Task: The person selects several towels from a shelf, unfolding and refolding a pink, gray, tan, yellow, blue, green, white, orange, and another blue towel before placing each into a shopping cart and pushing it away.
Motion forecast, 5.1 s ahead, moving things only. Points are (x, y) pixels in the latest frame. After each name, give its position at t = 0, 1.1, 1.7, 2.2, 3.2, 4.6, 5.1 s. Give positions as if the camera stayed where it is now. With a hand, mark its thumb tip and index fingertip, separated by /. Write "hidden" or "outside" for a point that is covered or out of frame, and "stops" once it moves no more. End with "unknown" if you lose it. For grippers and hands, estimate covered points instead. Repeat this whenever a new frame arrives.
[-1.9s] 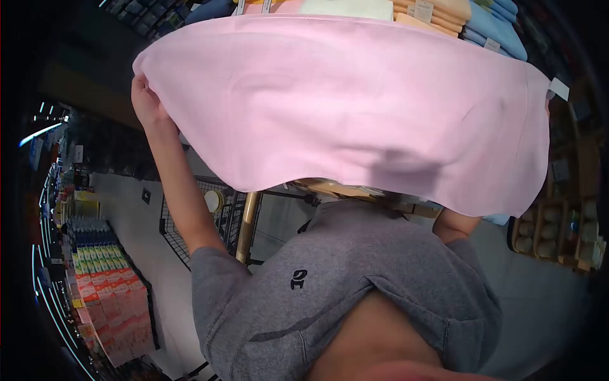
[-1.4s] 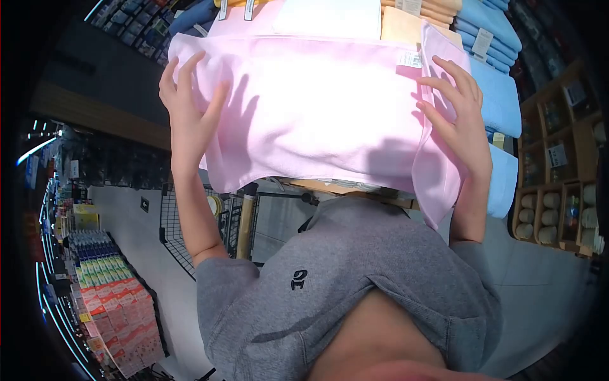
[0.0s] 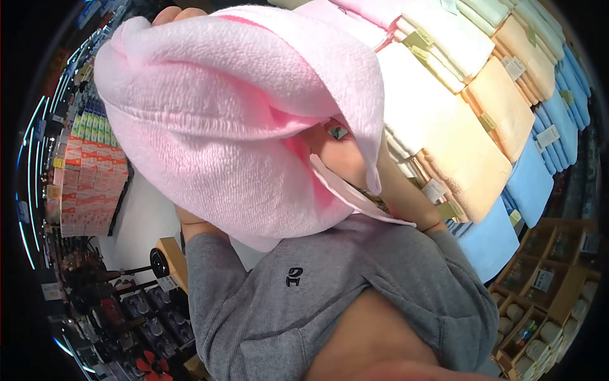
pink towel: (243, 124) (216, 143) (211, 146) (169, 70) stops
wire shopping cart: (230, 143) (230, 143) (230, 143) (230, 143) (206, 134) (188, 85) (176, 73)
left hand: (147, 3)/outside (182, 153)/(197, 147) (198, 154)/(205, 153) (191, 178)/(190, 177) (178, 169)/(178, 173) (168, 120)/(169, 127) (173, 74)/(175, 76)
right hand: (299, 138)/(299, 103) (201, 131)/(209, 131) (210, 128)/(214, 128) (233, 111)/(245, 115) (212, 123)/(224, 127) (191, 93)/(204, 93) (199, 68)/(201, 67)

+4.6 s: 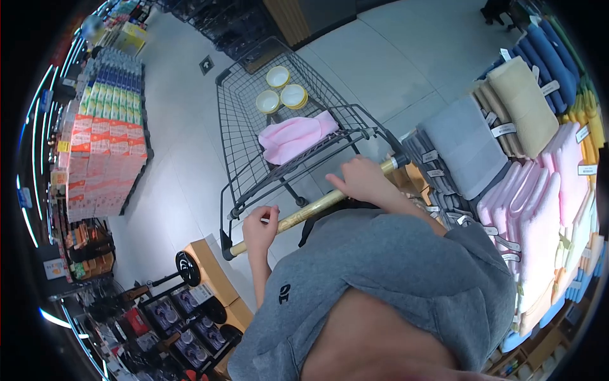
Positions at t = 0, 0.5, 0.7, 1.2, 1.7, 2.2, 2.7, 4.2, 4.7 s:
gray towel: (463, 145) (463, 145) (463, 145) (467, 148) (455, 131) (262, 100) (257, 129) (273, 132) (256, 114)
wire shopping cart: (293, 129) (269, 154) stops
left hand: (276, 207)/(274, 212) (305, 144)/(307, 147) (371, 127)/(375, 122) (439, 133)/(442, 115) (425, 114)/(432, 84) (206, 113)/(182, 91) (236, 121)/(224, 120) (258, 128)/(257, 129) (193, 147)/(198, 136)
right hand: (330, 179)/(350, 179) (371, 158)/(372, 154) (449, 176)/(456, 173) (466, 193)/(475, 196) (473, 189)/(479, 182) (342, 110)/(342, 122) (255, 100)/(253, 96) (263, 127)/(263, 123) (327, 66)/(326, 65)

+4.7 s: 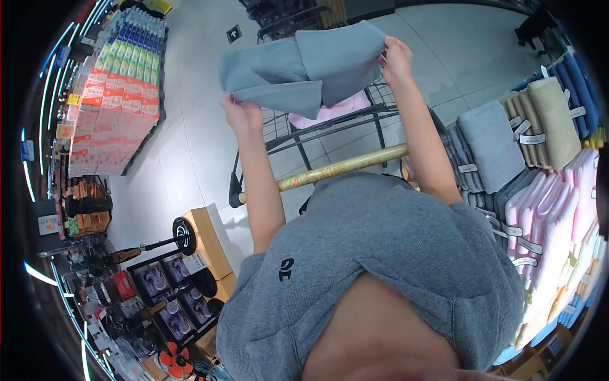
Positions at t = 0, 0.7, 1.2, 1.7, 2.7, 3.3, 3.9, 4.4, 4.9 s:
gray towel: (304, 69) (308, 63) (297, 81) (318, 71) (325, 97) stops
left hand: (226, 91)/(233, 82) (263, 48)/(297, 30) (214, 73)/(236, 51) (291, 73)/(307, 66) (425, 155)/(419, 147) (418, 129)/(418, 131) (417, 121)/(416, 125) (418, 137)/(418, 135) (419, 164)/(423, 157)
right hand: (384, 38)/(383, 37) (305, 97)/(306, 73) (351, 49)/(336, 48) (343, 44)/(331, 50) (377, 39)/(376, 41) (403, 48)/(400, 47) (407, 53)/(405, 52) (411, 52)/(408, 51) (437, 34)/(407, 23)

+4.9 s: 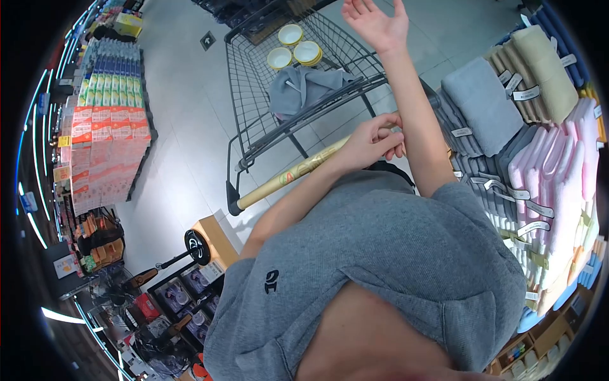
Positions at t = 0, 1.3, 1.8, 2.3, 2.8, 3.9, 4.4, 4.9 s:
left hand: (403, 137)/(407, 129) (392, 156)/(400, 141) (397, 162)/(407, 148) (395, 147)/(410, 144) (247, 108)/(248, 101) (299, 88)/(303, 85) (399, 64)/(401, 64) (524, 40)/(520, 33)
right hand: outside (391, 7)/(368, 10) (389, 2)/(363, 6) (380, 4)/(356, 8) outside/(342, 8) (359, 66)/(363, 61) (520, 127)/(521, 124) (522, 82)/(534, 82)

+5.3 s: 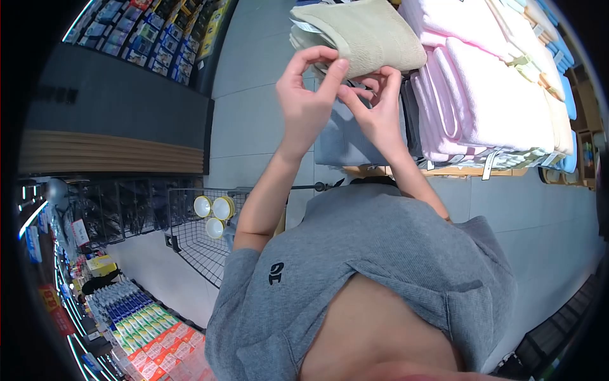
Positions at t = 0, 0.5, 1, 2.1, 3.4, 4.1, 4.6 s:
tan towel: (362, 38) (361, 49) (367, 101) (219, 198) (208, 228) stops
wire shopping cart: (209, 229) (209, 229) (209, 229) (209, 229) (209, 229) (195, 272) (197, 270)
left hand: (345, 63)/(336, 54) (355, 101)/(348, 89) (369, 160)/(340, 97) (151, 297)/(151, 290) (243, 289)/(228, 286) (229, 276)/(217, 274) (224, 275)/(214, 271)
right hand: (339, 91)/(369, 67) (361, 107)/(369, 96) (403, 149)/(403, 139) (186, 104)/(181, 110) (237, 244)/(227, 238) (224, 230)/(217, 226) (218, 230)/(213, 225)

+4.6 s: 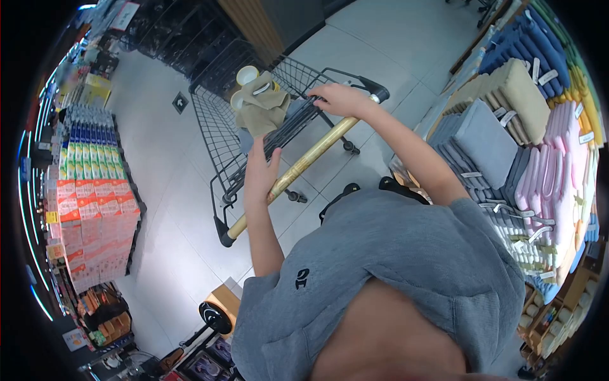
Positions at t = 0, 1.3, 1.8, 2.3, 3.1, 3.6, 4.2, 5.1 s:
yellow towel: (582, 93) (582, 93) (582, 93) (583, 100) (578, 121) (537, 152) (537, 161) (482, 98)
wire shopping cart: (265, 114) (562, 102) stops
left hand: (278, 149)/(267, 135) (518, 107)/(517, 107) (533, 104)/(533, 104) unknown
right hand: (316, 102)/(311, 95) (572, 206)/(574, 203) (571, 204)/(573, 201) (589, 175)/(588, 172) unknown

